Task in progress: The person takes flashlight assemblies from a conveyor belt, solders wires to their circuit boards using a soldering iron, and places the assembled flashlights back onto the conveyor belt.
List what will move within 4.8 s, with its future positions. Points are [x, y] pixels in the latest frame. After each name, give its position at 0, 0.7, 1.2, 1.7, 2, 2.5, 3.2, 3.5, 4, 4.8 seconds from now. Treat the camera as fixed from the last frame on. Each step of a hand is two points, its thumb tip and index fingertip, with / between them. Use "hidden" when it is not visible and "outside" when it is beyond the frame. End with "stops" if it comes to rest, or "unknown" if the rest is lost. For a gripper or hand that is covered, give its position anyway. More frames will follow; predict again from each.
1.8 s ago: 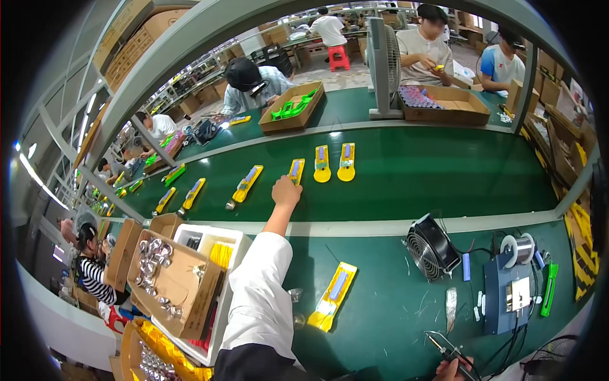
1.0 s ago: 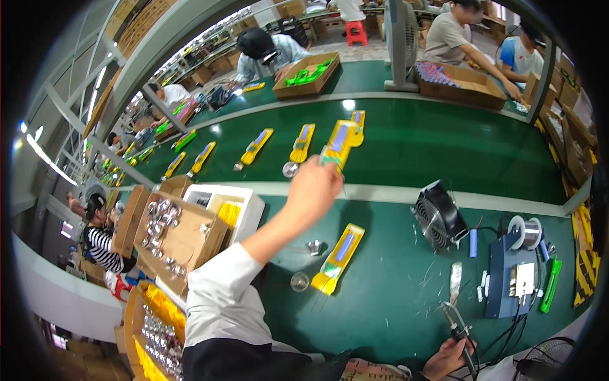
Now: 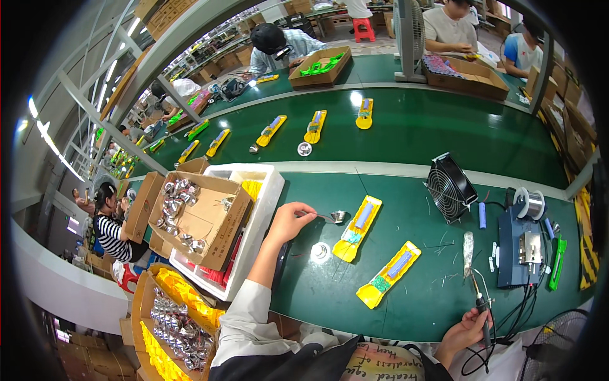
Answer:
soldering iron: [482, 307] [476, 309] [478, 308] [474, 309] [451, 319] [427, 312] [426, 312] [424, 312] [424, 313] [432, 316]
silver reflector with wires: [338, 217] [338, 222] [343, 248] [347, 276] [350, 294] hidden hidden hidden hidden [356, 293]
left hand: [313, 217]/[312, 214] [328, 233]/[336, 230] [334, 241]/[337, 237] [342, 283]/[345, 279] [364, 294]/[361, 292] [374, 296]/[372, 295] stops
right hand: [487, 313]/[486, 308] [480, 313]/[483, 311] [481, 313]/[485, 310] [479, 315]/[481, 312] [459, 320]/[462, 317] [432, 313]/[438, 310] [428, 314]/[435, 311] [427, 313]/[434, 311] [425, 316]/[434, 312] [433, 320]/[443, 317]

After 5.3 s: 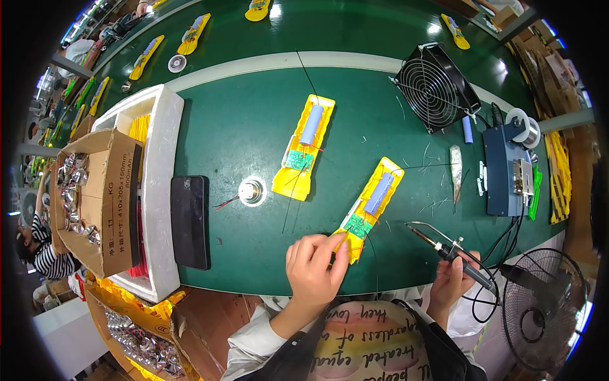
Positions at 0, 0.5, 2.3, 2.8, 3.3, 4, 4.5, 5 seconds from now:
soldering iron: [453, 256] [452, 254] [465, 245] [466, 244] [470, 255] [422, 257] stops
left hand: [341, 246]/[340, 239] [340, 256]/[339, 253] [337, 248]/[335, 245] [337, 247]/[334, 246] [337, 245]/[334, 244] [345, 248]/[343, 247] [346, 249]/[343, 248] unknown
right hand: [460, 256]/[461, 255] [459, 255]/[460, 253] [470, 247]/[473, 244] [471, 248]/[474, 247] [478, 257]/[477, 255] [426, 260]/[436, 254] unknown

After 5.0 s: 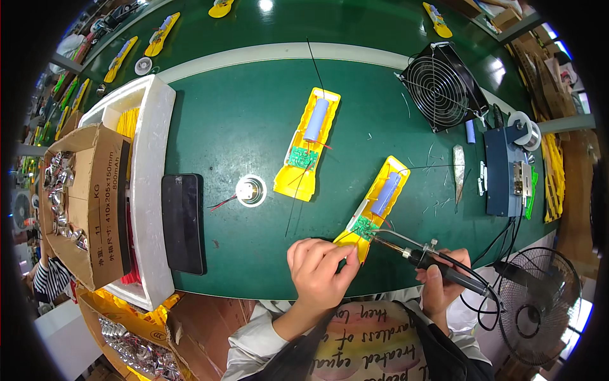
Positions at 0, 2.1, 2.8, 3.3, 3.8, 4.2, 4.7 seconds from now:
soldering iron: [427, 262] [470, 247] [450, 268] [427, 257] [425, 259] [433, 262] [432, 262]
right hand: [428, 265]/[440, 260] [477, 249]/[478, 248] [467, 268]/[468, 260] [433, 260]/[440, 254] [431, 261]/[440, 255] [438, 264]/[447, 257] [438, 267]/[447, 259]

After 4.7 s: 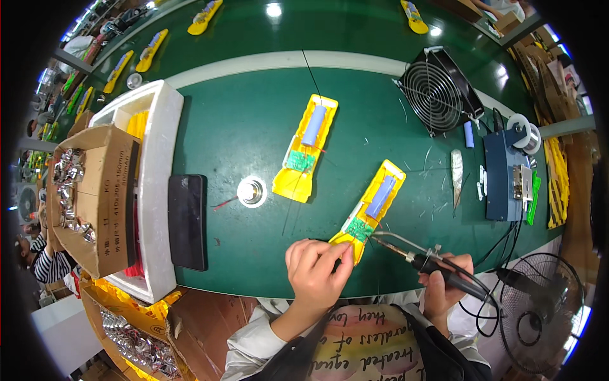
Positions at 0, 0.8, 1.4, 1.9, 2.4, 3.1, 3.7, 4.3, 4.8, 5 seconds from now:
soldering iron: [429, 266] [423, 273] [419, 271] [421, 270] [427, 271] [470, 257] [459, 228] [452, 197] [462, 210] [466, 215]
yellow flashlight assembly: [369, 211] [369, 211] [369, 211] [369, 211] [369, 211] [382, 207] [254, 27] [240, 9] stops
yellow flashlight assembly: [205, 16] [205, 16] [205, 16] [205, 16] [205, 16] [205, 16] [205, 16] [205, 16] [188, 29] [190, 30]
right hand: [435, 270]/[445, 263] [422, 282]/[439, 273] [417, 280]/[435, 272] [421, 276]/[435, 270] [428, 280]/[442, 270] [478, 260]/[477, 255] [471, 238]/[470, 239] [466, 219]/[469, 221] [469, 208]/[470, 212] [474, 224]/[473, 228]

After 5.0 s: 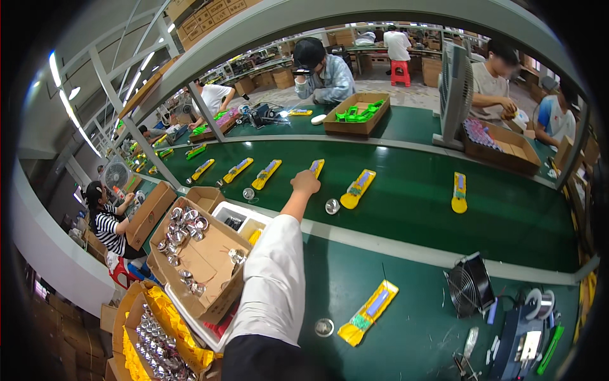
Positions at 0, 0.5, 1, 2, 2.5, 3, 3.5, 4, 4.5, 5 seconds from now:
soldering iron: [468, 371] outside outside [458, 369] [445, 336] [444, 337] [455, 342] [466, 373] outside outside
yellow flashlight assembly: [315, 171] [407, 310] [384, 361] stops
silver reflector with wires: [324, 328] [324, 328] [324, 328] [324, 328] [316, 337] [320, 346] [313, 357] outside outside outside
left hand: [316, 181]/[312, 177] [381, 345]/[382, 334] [325, 366]/[329, 355] [299, 344]/[297, 340] [301, 337]/[299, 338] [310, 339]/[309, 339] [326, 354]/[324, 354] [348, 377]/[345, 376] [353, 378]/[350, 377] [353, 377]/[350, 376]
right hand: [472, 378]/outside outside outside [465, 370]/[466, 368] [446, 336]/[451, 334] [445, 337]/[450, 335] [457, 341]/[461, 339] [475, 376]/[475, 372] outside outside

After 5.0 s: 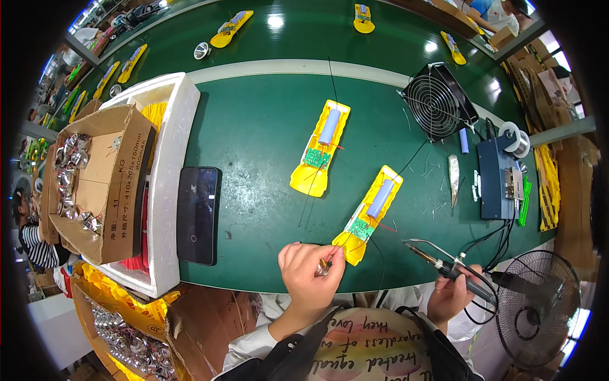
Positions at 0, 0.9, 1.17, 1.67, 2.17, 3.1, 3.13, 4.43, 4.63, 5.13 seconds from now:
soldering iron: [453, 272] [420, 260] [419, 258] [418, 259] [416, 258] [460, 263] [462, 262] [460, 257] [449, 260] [419, 261]
left hand: [336, 251]/[332, 252] [342, 250]/[340, 249] [343, 251]/[342, 250] [342, 253]/[342, 251] [341, 253]/[341, 251] [339, 251]/[338, 250] [339, 251]/[338, 250] [337, 254]/[337, 249] [341, 250]/[338, 245] [347, 252]/[345, 246]
right hand: [465, 275]/[465, 268] [429, 260]/[435, 258] [427, 259]/[432, 258] [424, 260]/[431, 257] [423, 261]/[430, 255] [470, 271]/[468, 265] [474, 266]/[471, 263] [473, 260]/[467, 255] [458, 265]/[462, 258] [427, 263]/[432, 256]

